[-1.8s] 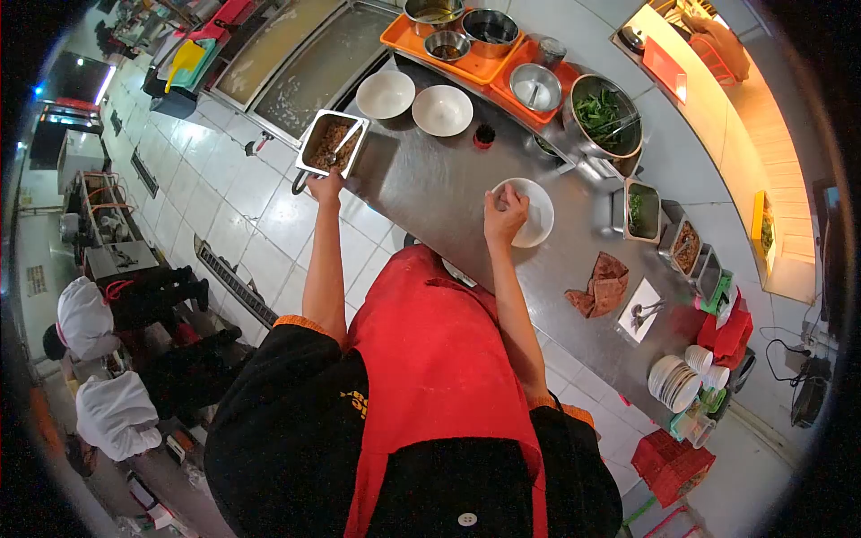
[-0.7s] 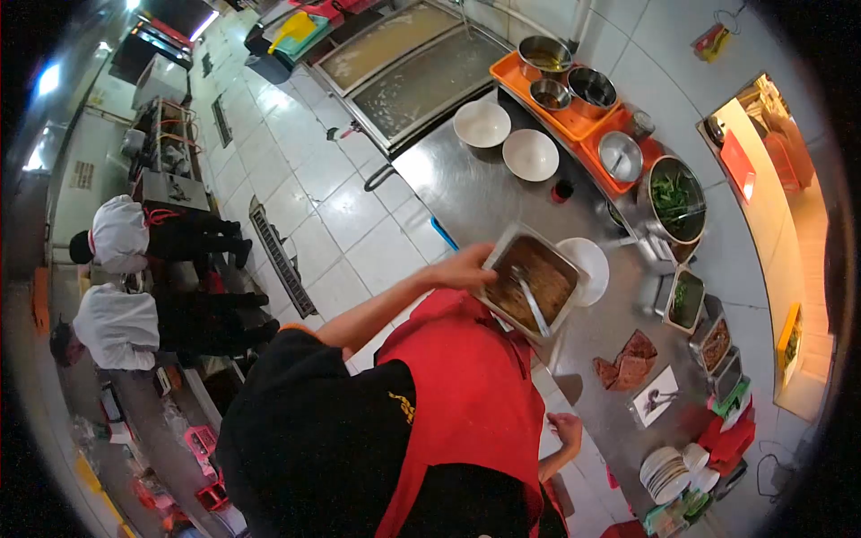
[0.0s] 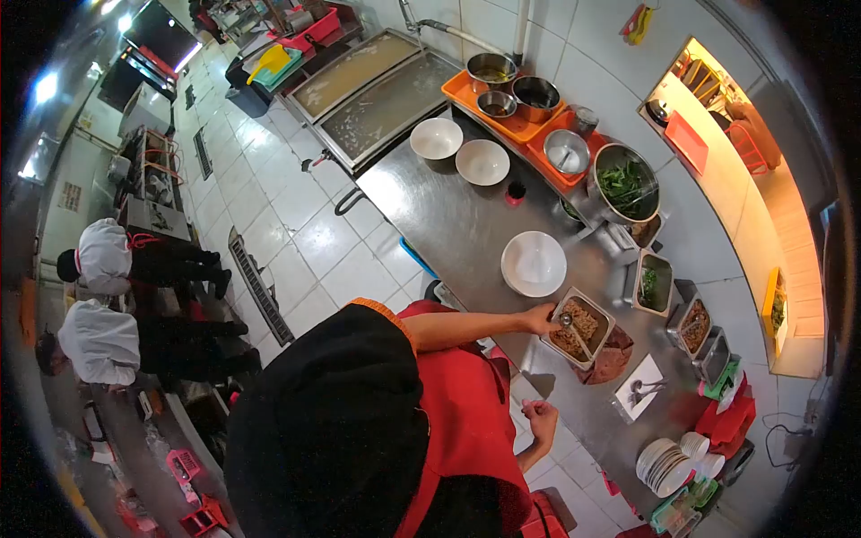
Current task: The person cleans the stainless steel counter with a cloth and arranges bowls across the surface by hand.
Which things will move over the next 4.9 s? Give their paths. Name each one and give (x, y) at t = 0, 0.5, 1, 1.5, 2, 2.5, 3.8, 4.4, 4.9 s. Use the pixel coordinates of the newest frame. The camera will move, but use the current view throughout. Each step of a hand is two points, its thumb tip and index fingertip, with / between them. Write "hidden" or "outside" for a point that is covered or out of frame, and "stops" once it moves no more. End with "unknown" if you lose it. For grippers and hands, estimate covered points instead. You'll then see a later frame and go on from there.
white bowl: (534, 264) (534, 264) (534, 264) (534, 264) (534, 264) (534, 264) (494, 244) (426, 197) (404, 160)
left hand: (560, 326)/(557, 320) (422, 118)/(426, 124) (410, 33)/(411, 40) (415, 33)/(423, 36) (415, 28)/(419, 38) (397, 96)/(397, 93) (463, 173)/(460, 159) (413, 170)/(417, 188) (388, 138)/(385, 154)
right hand: (525, 402)/(525, 406) (493, 367)/(492, 364) (454, 337)/(452, 346) (445, 349)/(440, 350) (424, 320)/(422, 336) (482, 325)/(481, 330) (511, 246)/(525, 243) (442, 191)/(451, 186) (502, 214)/(505, 211)

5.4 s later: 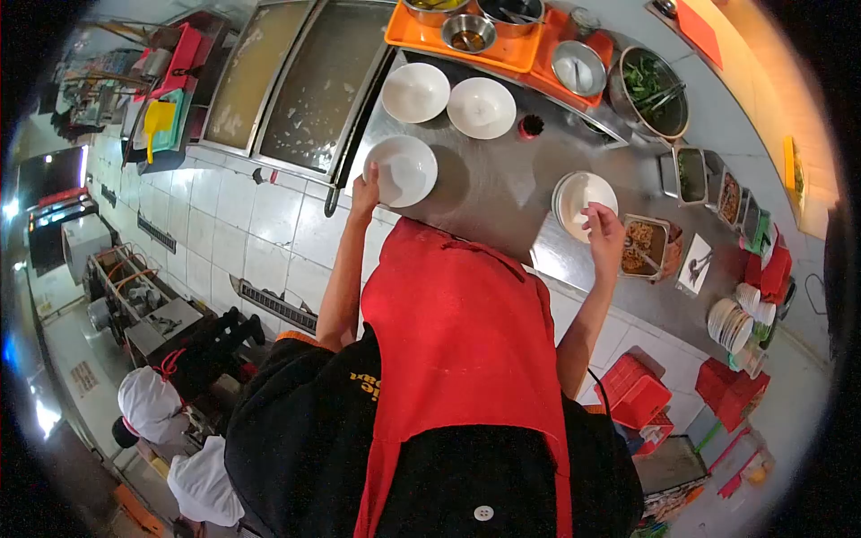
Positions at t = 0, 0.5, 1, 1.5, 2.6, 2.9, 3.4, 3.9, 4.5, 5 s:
white bowl: (401, 171) (390, 169) (387, 166) stops
white bowl: (588, 206) (586, 207) (599, 206) (471, 183) (451, 178) stops
white bowl: hidden hidden hidden (585, 206) (597, 213) (539, 239) (507, 218) stops
white bowl: hidden hidden hidden hidden hidden (587, 206) (583, 200) (544, 160) (536, 160) (536, 161)
white bowl: hidden hidden hidden hidden hidden hidden hidden (583, 202) (594, 224) (557, 257)
left hand: (376, 160)/(374, 172) (368, 161)/(366, 175) (378, 155)/(372, 148) (475, 158)/(484, 133) (547, 145)/(559, 131) (576, 186)/(581, 174) (573, 174)/(578, 166) (525, 140)/(524, 124) (526, 133)/(535, 122) (557, 124)/(565, 119)
right hand: (594, 210)/(591, 205) (609, 223)/(620, 224) (620, 223)/(630, 220) (494, 188)/(505, 177) (619, 228)/(626, 227) (567, 247)/(573, 244) (550, 237)/(546, 236) (584, 215)/(587, 223) (607, 239)/(601, 242) (571, 263)/(567, 262)

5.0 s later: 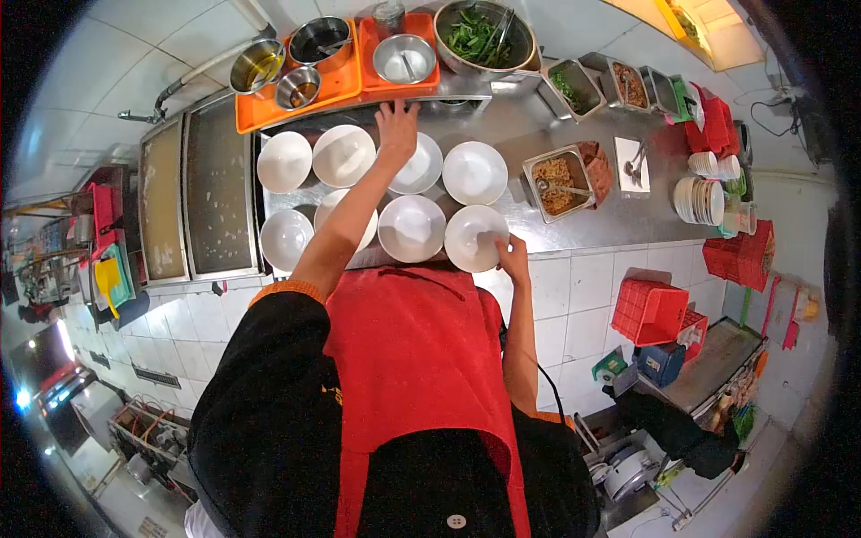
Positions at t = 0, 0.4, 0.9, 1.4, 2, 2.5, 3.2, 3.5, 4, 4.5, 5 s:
white bowl: (476, 238) (478, 220) stops
small red bottle with black top: (409, 127) (422, 124) (438, 120) (513, 176) (544, 221) (549, 198) stops
bunch of metal spoons and forks: (635, 164) (635, 164) (635, 164) (635, 164) (635, 164) (635, 164) (635, 164) (635, 164) (622, 165) (629, 165) (623, 133)
left hand: (410, 120)/(417, 111) (404, 119)/(404, 118) (436, 113)/(438, 109) (515, 177)/(518, 173) (551, 226)/(556, 224) (551, 234)/(558, 225) (486, 279)/(488, 271) (458, 290)/(456, 284) (465, 298)/(462, 297) (444, 371)/(445, 373) (445, 362)/(443, 363)
right hand: (495, 235)/(493, 236) (498, 220)/(500, 219) (493, 229)/(495, 221) (559, 228)/(550, 227) (568, 230)/(562, 224) (572, 251)/(567, 248) (617, 217)/(613, 215) (631, 169)/(633, 169) (625, 148)/(630, 152) (629, 153)/(634, 150) (627, 127)/(620, 123)

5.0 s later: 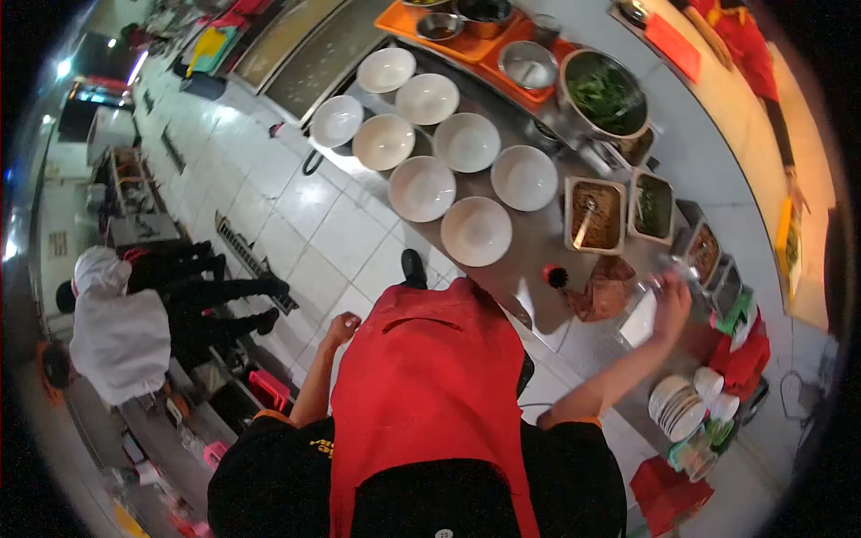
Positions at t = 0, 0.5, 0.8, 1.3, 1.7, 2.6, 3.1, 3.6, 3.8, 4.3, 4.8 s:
bunch of metal spoons and forks: (663, 280) (515, 153) (499, 152) (511, 169) stops
left hand: (359, 322)/(357, 322) (356, 321)/(355, 319) (360, 326)/(361, 324) (366, 324)/(367, 322) (367, 299)/(366, 298) (404, 260)/(400, 258) (372, 286)/(371, 280) (381, 325)/(376, 320) (383, 344)/(379, 337) (356, 336)/(353, 334) (306, 272)/(309, 274)
right hand: (671, 276)/(667, 269) (516, 158)/(512, 152) (506, 165)/(508, 148) (510, 216)/(510, 203) (624, 277)/(636, 272) (596, 294)/(609, 283) (608, 287)/(611, 288) (608, 274)/(615, 267) (586, 226)/(591, 215) (332, 259)/(330, 244) (265, 206)/(274, 195)

